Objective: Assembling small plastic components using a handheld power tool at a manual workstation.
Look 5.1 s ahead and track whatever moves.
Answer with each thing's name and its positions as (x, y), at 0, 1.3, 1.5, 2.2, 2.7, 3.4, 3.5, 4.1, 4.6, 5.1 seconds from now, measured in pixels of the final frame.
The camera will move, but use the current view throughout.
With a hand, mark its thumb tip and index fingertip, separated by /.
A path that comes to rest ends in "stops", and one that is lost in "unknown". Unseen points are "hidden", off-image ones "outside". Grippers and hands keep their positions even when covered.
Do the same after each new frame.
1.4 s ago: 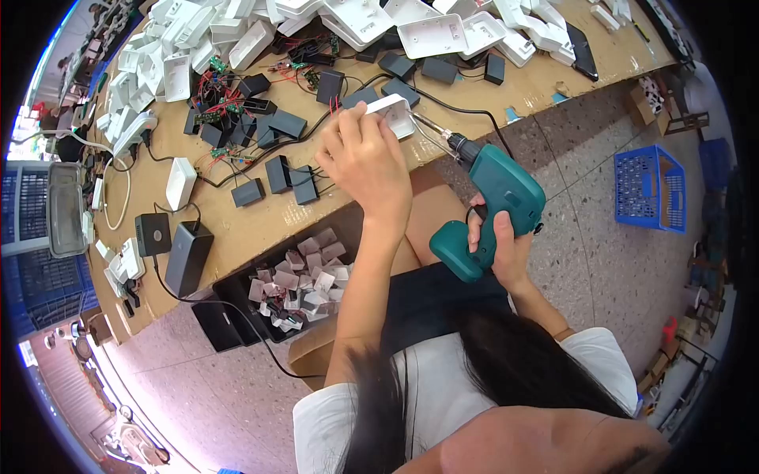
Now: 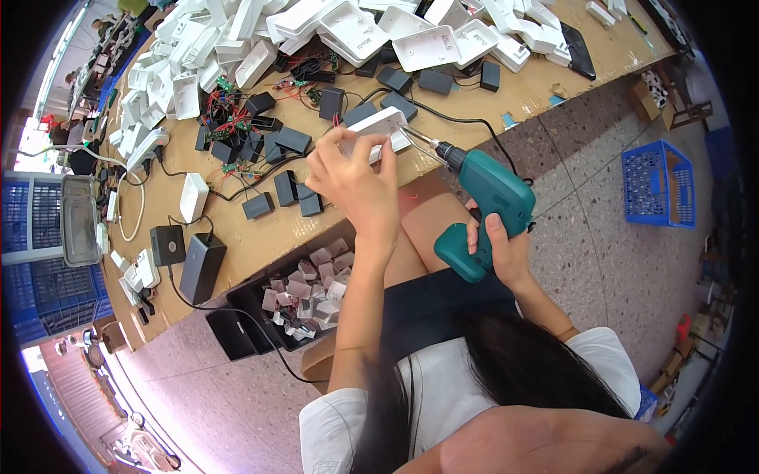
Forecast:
teal soldering gun: (493, 196) (474, 184) (477, 184) (476, 183) (480, 186) (501, 199) (507, 203) (553, 218) (564, 223) (531, 223)
left hand: (381, 146)/(377, 144) (377, 137)/(372, 137) (377, 137)/(373, 135) (377, 136)/(373, 134) (378, 136)/(374, 134) (380, 138)/(376, 136) (379, 138)/(376, 136) (395, 135)/(388, 133) (426, 179)/(415, 160) (419, 206)/(426, 201)
right hand: (491, 211)/(474, 201) (465, 199)/(454, 194) (468, 195)/(457, 195) (467, 197)/(457, 197) (472, 201)/(458, 194) (485, 220)/(471, 207) (499, 222)/(478, 209) (547, 235)/(523, 221) (559, 239)/(535, 226) (483, 237)/(485, 210)

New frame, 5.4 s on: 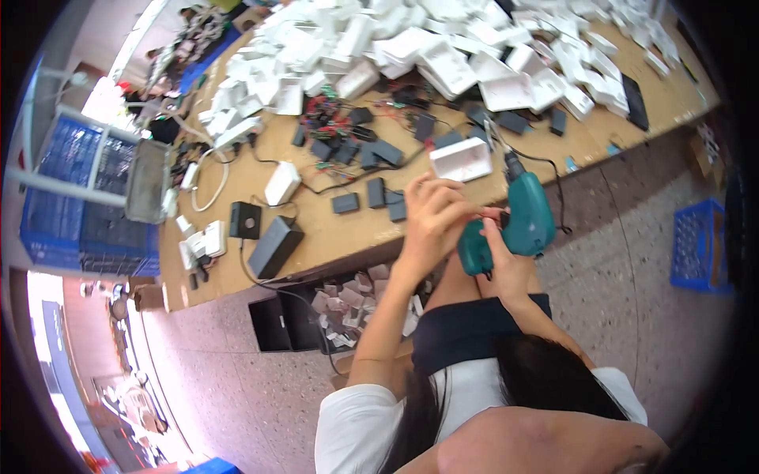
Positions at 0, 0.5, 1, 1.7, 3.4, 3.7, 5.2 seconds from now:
teal soldering gun: (528, 214) (515, 222) (564, 222) (551, 222) (539, 217) (538, 218) (551, 232)
white plastic casing: (460, 161) (460, 161) (460, 161) (477, 176) (475, 176) (474, 176) (480, 179)
left hand: (470, 217)/(476, 209) (454, 225)/(455, 218) (480, 203)/(477, 198) (483, 176)/(480, 173) (476, 178)/(474, 176) (476, 179)/(475, 176) (488, 185)/(484, 182)
right hand: (487, 223)/(492, 208) (470, 225)/(483, 213) (541, 231)/(533, 215) (547, 231)/(535, 227) (533, 224)/(524, 229) (532, 224)/(524, 231) (544, 240)/(535, 239)

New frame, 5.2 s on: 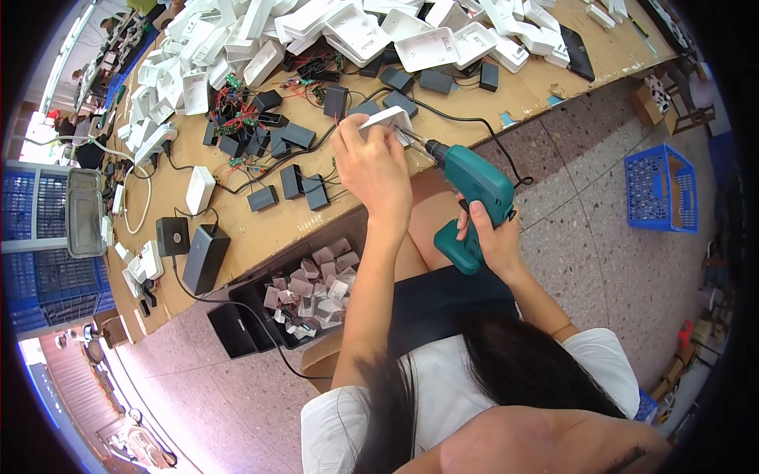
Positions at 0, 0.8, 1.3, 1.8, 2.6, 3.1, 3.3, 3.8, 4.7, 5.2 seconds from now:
teal soldering gun: (479, 188) (477, 193) (477, 194) (520, 203) (543, 223) (533, 340) (500, 343) (413, 369) (574, 268) (578, 252)
white plastic casing: (384, 127) (382, 129) (382, 129) (388, 130) (380, 145) (58, 311) (66, 321) (75, 332) hidden hidden
white plastic casing: (200, 190) (200, 190) (200, 190) (200, 190) (200, 190) (200, 190) (200, 190) (200, 190) (190, 193) (281, 141)
small black box with wired circuit board: (315, 192) (315, 192) (315, 192) (315, 192) (315, 192) (199, 172) (153, 258) (198, 241) hidden hidden
left hand: (389, 138)/(383, 135) (388, 141)/(381, 137) (387, 141)/(380, 138) (391, 140)/(385, 139) (393, 168)/(367, 127) (64, 315)/(56, 299) (76, 326)/(59, 314) (88, 337)/(61, 323) (143, 223)/(128, 191) (243, 205)/(192, 153)
right hand: (472, 200)/(459, 198) (471, 205)/(458, 202) (469, 207)/(458, 204) (515, 221)/(490, 208) (542, 244)/(511, 226) (526, 378)/(489, 324) (491, 384)/(449, 326) (406, 406)/(379, 344) (570, 310)/(528, 261) (578, 287)/(540, 242)

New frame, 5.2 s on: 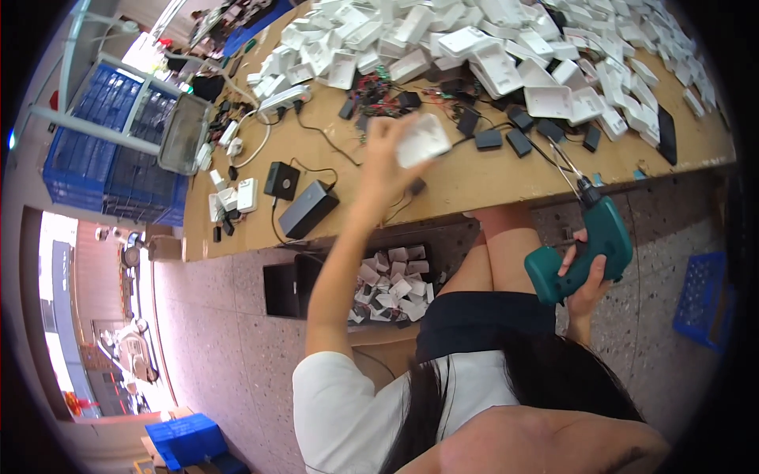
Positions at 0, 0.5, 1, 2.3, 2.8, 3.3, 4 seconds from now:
teal soldering gun: (605, 237) (611, 235) (594, 230) (618, 248) (629, 257) (567, 232) (496, 179)
white plastic casing: (421, 141) (499, 164) stops
small black box with wired circuit board: (416, 186) (416, 186) (416, 186) (416, 186) (411, 196) (405, 210) (388, 182)
left hand: (430, 163)/(412, 119) (515, 187)/(510, 143) (371, 210)/(368, 221) (385, 197)/(379, 200) (446, 166)/(443, 160) (520, 212)/(520, 212) (463, 172)/(463, 171)
right hand: (602, 253)/(586, 231) (608, 249)/(589, 231) (593, 244)/(576, 225) (612, 260)/(606, 248) (621, 271)/(614, 262) (551, 236)/(563, 220) (479, 175)/(494, 168)

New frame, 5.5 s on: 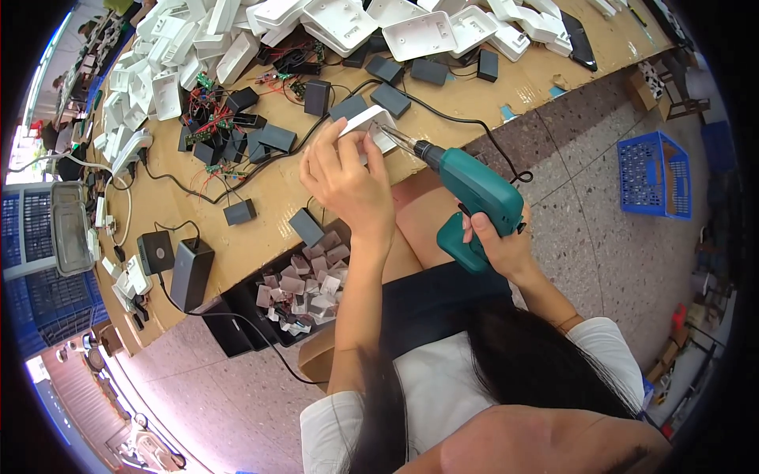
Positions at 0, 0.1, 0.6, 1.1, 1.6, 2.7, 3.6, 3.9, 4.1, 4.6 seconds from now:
teal soldering gun: (480, 192) (475, 191) (472, 200) (474, 207) (472, 210) (524, 250) (590, 277) (577, 264) (571, 250) (560, 235)
white plastic casing: (370, 130) (370, 130) (377, 132) (380, 133) (379, 135) (372, 146) (390, 155) stops
left hand: (365, 140)/(360, 141) (364, 141)/(360, 142) (363, 149)/(358, 150) (361, 155)/(355, 154) (360, 156)/(353, 154) (372, 181)/(365, 175) (534, 265)/(550, 263) (529, 259)/(540, 257) (522, 257)/(532, 254) (497, 236)/(500, 236)
right hand: (464, 215)/(466, 207) (459, 213)/(462, 207) (454, 225)/(458, 214) (455, 230)/(456, 216) (454, 231)/(454, 220) (516, 274)/(494, 247) (566, 291)/(587, 264) (555, 271)/(577, 248) (544, 261)/(569, 240) (538, 252)/(554, 233)

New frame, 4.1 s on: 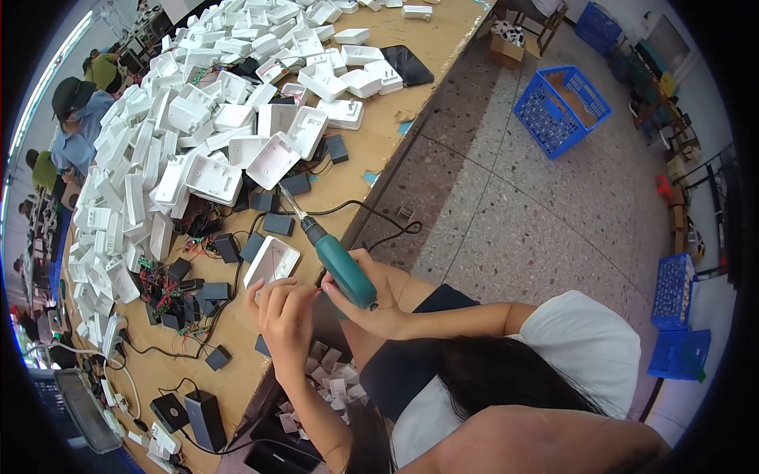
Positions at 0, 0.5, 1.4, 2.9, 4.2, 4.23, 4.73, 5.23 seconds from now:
teal soldering gun: (345, 271) (329, 268) (326, 290) (307, 287) (305, 291) stops
left hand: (312, 294)/(307, 292) (288, 292)/(284, 293) (245, 289)/(240, 289) (241, 290)/(238, 292) (242, 292)/(238, 293) stops
right hand: (327, 289)/(335, 268) (316, 287)/(325, 269) (321, 311)/(328, 298) (304, 302)/(305, 296) (301, 306)/(304, 302) stops

